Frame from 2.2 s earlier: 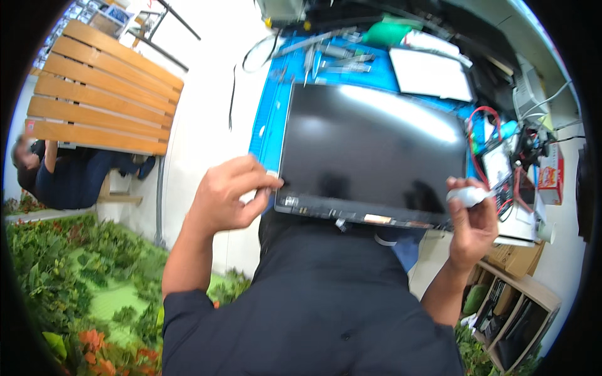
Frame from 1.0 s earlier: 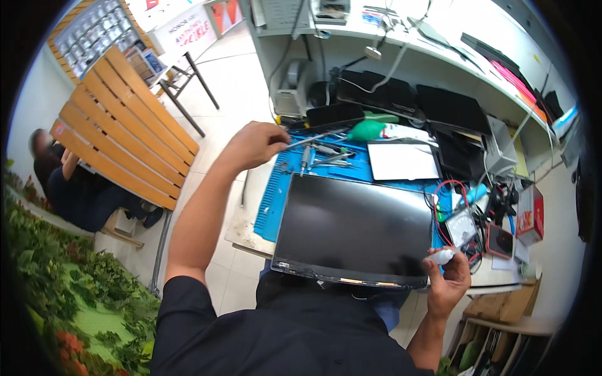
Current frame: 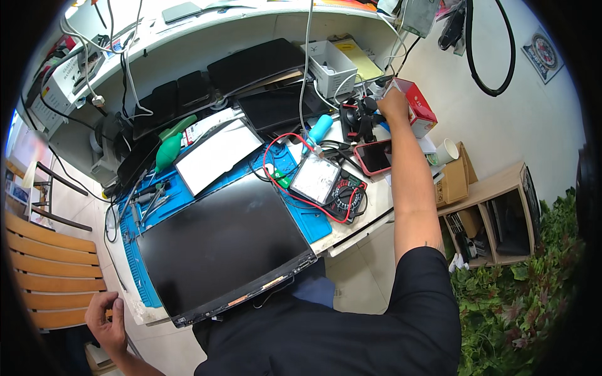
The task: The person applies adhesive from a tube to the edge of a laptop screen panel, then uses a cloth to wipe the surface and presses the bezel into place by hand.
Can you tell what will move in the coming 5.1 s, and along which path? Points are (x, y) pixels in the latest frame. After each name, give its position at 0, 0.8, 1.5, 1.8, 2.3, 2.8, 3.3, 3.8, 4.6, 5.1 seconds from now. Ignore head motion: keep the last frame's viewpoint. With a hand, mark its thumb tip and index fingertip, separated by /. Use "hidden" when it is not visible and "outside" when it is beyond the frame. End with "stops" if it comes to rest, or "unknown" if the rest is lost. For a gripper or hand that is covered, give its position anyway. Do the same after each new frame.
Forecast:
left hand: (116, 299)/(113, 297) (109, 291)/(107, 286) (142, 307)/(136, 302) (180, 329)/(170, 324) (196, 336)/(183, 334) (188, 323)/(183, 317) (188, 323)/(185, 317) (188, 322)/(183, 318) (203, 323)/(207, 318) (204, 320)/(207, 316)
right hand: (381, 100)/(387, 96) (377, 96)/(382, 92) (415, 90)/(425, 85) unknown

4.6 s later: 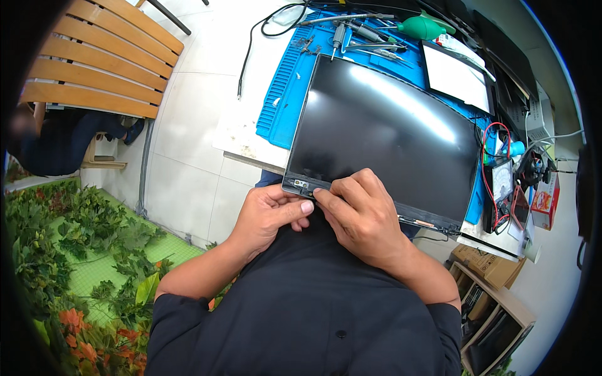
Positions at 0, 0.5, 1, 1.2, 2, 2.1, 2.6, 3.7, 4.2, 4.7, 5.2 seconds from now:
left hand: (308, 202)/(313, 199) (309, 200)/(313, 197) (310, 201)/(314, 197) (309, 201)/(315, 195) (308, 203)/(312, 197) (308, 203)/(312, 196) (284, 183)/(295, 190) (258, 184)/(262, 175) (274, 196)/(290, 188) unknown

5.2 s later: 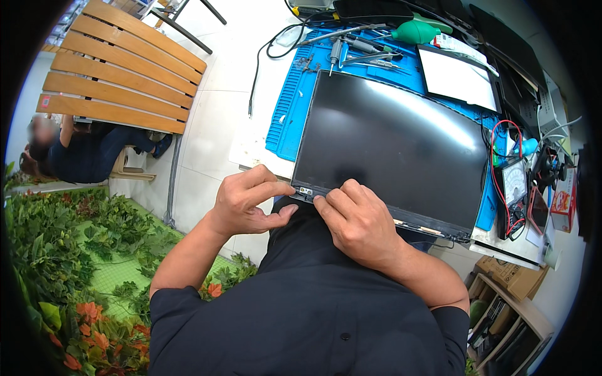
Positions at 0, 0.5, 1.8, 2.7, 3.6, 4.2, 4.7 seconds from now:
white wiping cloth: (288, 38) (288, 38) (288, 38) hidden (303, 92) (284, 232) (283, 212)
left hand: (291, 206)/(292, 190) (282, 201)/(289, 177) (266, 76)/(259, 75) (290, 43)/(288, 36) (288, 84)/(287, 74) (281, 230)/(281, 216) (287, 195)/(281, 189)

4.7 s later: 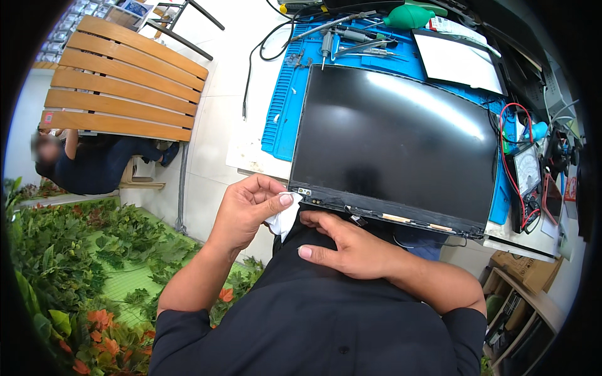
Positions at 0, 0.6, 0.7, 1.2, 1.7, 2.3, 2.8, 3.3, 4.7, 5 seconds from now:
white wiping cloth: (285, 214) (287, 213) (287, 213) (286, 217) (288, 217) (289, 216) (286, 223) (295, 236) (304, 224) (294, 232)
left hand: (287, 196)/(281, 190) (289, 192)/(285, 192) (291, 192)/(290, 195) (293, 194)/(298, 196) (296, 194)/(300, 193) (295, 193)/(299, 193) (285, 211)/(280, 204) (290, 241)/(289, 228) (292, 231)/(293, 220) (295, 231)/(295, 220)
right hand: (301, 250)/(304, 216) (305, 230)/(291, 208) (305, 231)/(290, 209) (310, 226)/(297, 204) (314, 214)/(302, 204) (316, 209)/(300, 205) (315, 212)/(301, 206) (305, 226)/(296, 231) (305, 218)/(298, 222) (301, 224)/(292, 226)

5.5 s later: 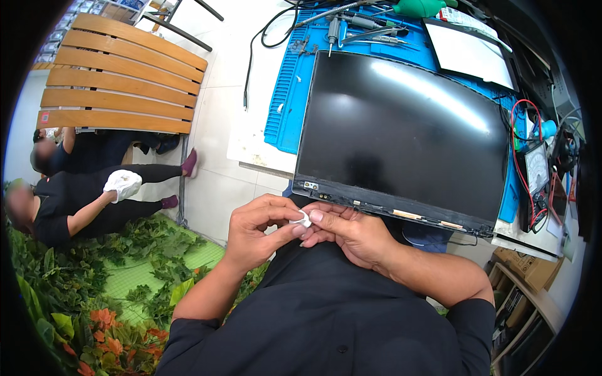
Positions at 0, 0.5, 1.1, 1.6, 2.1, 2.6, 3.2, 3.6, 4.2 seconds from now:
white wiping cloth: (302, 221) (302, 191) (309, 193) (314, 199) stops
left hand: (295, 224)/(297, 216) (293, 192)/(295, 187) (305, 191)/(305, 185) (307, 203)/(315, 194) (307, 207)/(314, 194) (299, 208)/(310, 195) (299, 209)/(310, 197) (300, 207)/(314, 193) (300, 206)/(314, 193)
right hand: (315, 213)/(301, 209) (317, 208)/(302, 198) (316, 213)/(307, 197) (320, 219)/(312, 203) stops

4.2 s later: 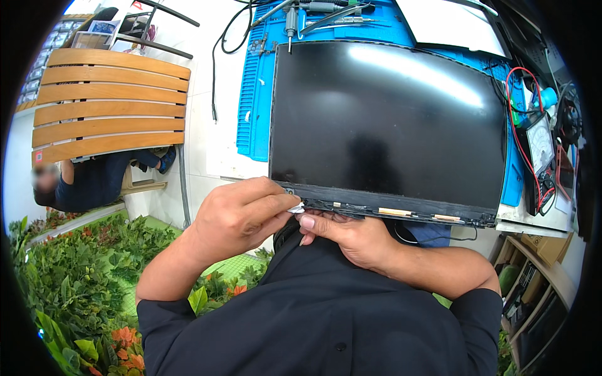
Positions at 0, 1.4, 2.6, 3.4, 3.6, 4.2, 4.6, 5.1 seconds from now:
white wiping cloth: (297, 209) (302, 207) (281, 206) (247, 64) (243, 63) (236, 66) stops
long metal hinge bracket: (277, 8) (277, 8) (277, 8) (277, 8) (277, 8) (277, 8) outside outside
left hand: (284, 213)/(294, 199) (284, 212)/(300, 196) (272, 208)/(286, 193) (242, 68)/(238, 65) (235, 74)/(236, 71) (230, 50)/(225, 54) (280, 3)/outside (289, 3)/outside
right hand: (306, 219)/(295, 209) (323, 209)/(308, 226) (320, 217)/(307, 219) (344, 273)/(328, 224) (350, 284)/(331, 232) (362, 285)/(356, 265) (424, 268)/(429, 276) (462, 244)/(460, 244)

